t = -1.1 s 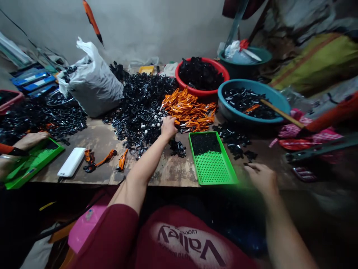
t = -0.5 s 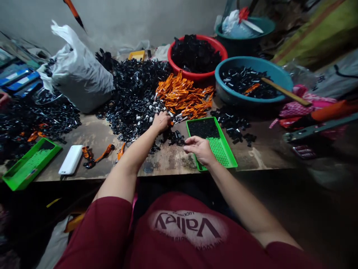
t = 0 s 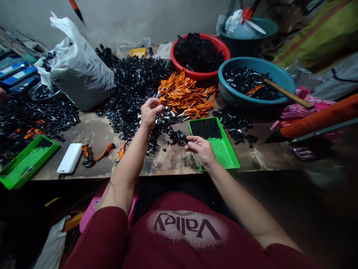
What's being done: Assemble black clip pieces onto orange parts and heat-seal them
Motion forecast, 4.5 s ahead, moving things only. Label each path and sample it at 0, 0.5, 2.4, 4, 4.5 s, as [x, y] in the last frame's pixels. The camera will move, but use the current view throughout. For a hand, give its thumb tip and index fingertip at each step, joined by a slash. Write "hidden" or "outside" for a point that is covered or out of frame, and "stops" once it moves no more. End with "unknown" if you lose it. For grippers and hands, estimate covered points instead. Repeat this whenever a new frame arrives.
orange plastic body part: [162, 102] [167, 152] [180, 160] [186, 156] [187, 156]
small black clip: [186, 140] [170, 146] hidden hidden hidden
left hand: [163, 108]/[161, 106] [169, 150]/[168, 150] [184, 160]/[182, 161] [188, 160]/[186, 160] [189, 158]/[188, 159]
right hand: [187, 142]/[187, 138] [170, 149]/[172, 145] [276, 122]/[292, 103] unknown

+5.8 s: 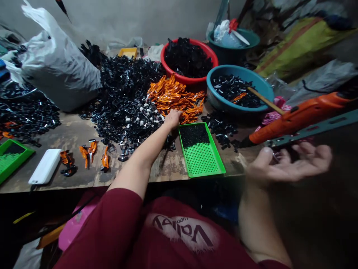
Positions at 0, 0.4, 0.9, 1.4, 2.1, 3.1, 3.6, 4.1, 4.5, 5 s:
orange electric screwdriver: [296, 118] [296, 118] [296, 118] [296, 118] [296, 118] [296, 118] [296, 118] [260, 136] [243, 144] [242, 145]
orange plastic body part: hidden [160, 123] [146, 141] [147, 155] [160, 161] [163, 163] [167, 165] [171, 164] [176, 166] [177, 165]
small black clip: hidden [233, 148] [224, 145] [164, 143] [162, 157] hidden hidden hidden hidden hidden
left hand: [176, 121]/[183, 115] [162, 119]/[163, 116] [150, 133]/[154, 135] [154, 144]/[156, 145] [163, 161]/[162, 155] [167, 165]/[164, 160] [168, 167]/[167, 166] [173, 165]/[171, 165] [176, 165]/[174, 166] [176, 165]/[175, 166]
right hand: [262, 148]/[310, 140] [229, 150]/[228, 150] [223, 147]/[223, 147] [162, 144]/[162, 142] [161, 162]/[163, 157] [163, 167]/[164, 163] [166, 169]/[165, 165] unknown

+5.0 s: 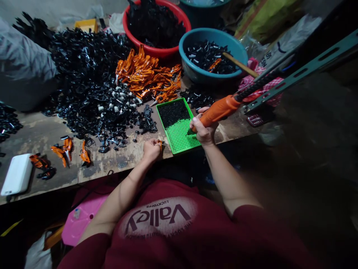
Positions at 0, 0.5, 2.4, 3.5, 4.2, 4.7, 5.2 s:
orange electric screwdriver: [218, 111] [216, 112] [222, 85] hidden hidden hidden hidden
orange plastic body part: [161, 144] hidden [57, 151] [52, 156] stops
black plastic frame piece: hidden hidden hidden [112, 138] [110, 138] [124, 148] [124, 153]

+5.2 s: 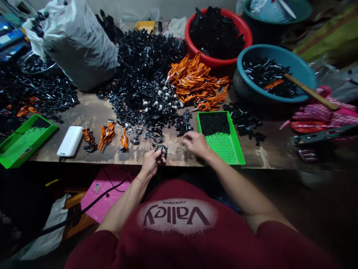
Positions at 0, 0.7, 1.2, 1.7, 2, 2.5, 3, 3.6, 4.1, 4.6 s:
black plastic frame piece: [162, 152] [157, 148] [156, 149] [158, 150] [161, 150] [163, 148] [164, 148] [167, 147] [171, 148] [188, 143]
left hand: [165, 149]/[163, 154] [158, 149]/[157, 151] [157, 149]/[157, 151] [156, 144]/[157, 148] [156, 140]/[160, 146] [167, 148]/[164, 148] [165, 149]/[164, 148] [168, 151]/[167, 148] [170, 149]/[169, 138] unknown
right hand: [181, 143]/[179, 141] [162, 132]/[162, 132] [178, 137]/[180, 141] [170, 135]/[169, 136] [166, 148]/[166, 149] [167, 148]/[169, 148] [165, 150]/[169, 150] [169, 150]/[172, 150] [174, 151]/[172, 146] [195, 143]/[187, 144]

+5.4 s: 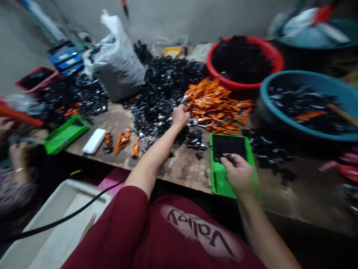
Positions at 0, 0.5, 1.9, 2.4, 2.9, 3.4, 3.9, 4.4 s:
orange plastic body part: [136, 148] [135, 147] [169, 155] [166, 151] [165, 157] [191, 180] [187, 185] [187, 184]
orange plastic body part: [187, 107] [184, 119] stops
black plastic frame piece: [228, 159] [183, 168] [179, 169] [175, 170] [170, 171] [196, 181] [199, 176] [196, 174]
left hand: [191, 115]/[192, 113] [126, 148]/[134, 145] [167, 160]/[169, 148] [167, 154]/[166, 149] [166, 159]/[165, 155] [189, 194]/[187, 191] [205, 185]/[199, 185] [201, 177]/[199, 180]
right hand: [221, 157]/[221, 156] [180, 169]/[182, 167] [175, 166]/[178, 169] unknown

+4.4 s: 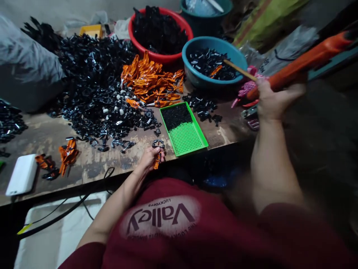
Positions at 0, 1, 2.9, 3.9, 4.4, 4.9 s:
orange electric screwdriver: [296, 67] [218, 112] [210, 100] stops
orange plastic body part: [157, 158] [161, 158] [141, 151] [111, 151] [115, 149] [117, 152]
black plastic frame piece: [159, 146] [163, 145] [148, 144] [122, 159] [125, 157] [128, 159]
small white motor block: hidden hidden hidden [112, 101] [135, 128] [136, 129]
left hand: [164, 146]/[163, 149] [165, 148]/[165, 151] [145, 156]/[146, 149] [106, 149]/[115, 146] [110, 148]/[117, 143] [112, 151]/[120, 146]
right hand: [258, 79]/[273, 68] [196, 114]/[199, 111] [149, 145]/[146, 132] [113, 102]/[111, 103] [138, 132]/[136, 131] [140, 125]/[140, 125]

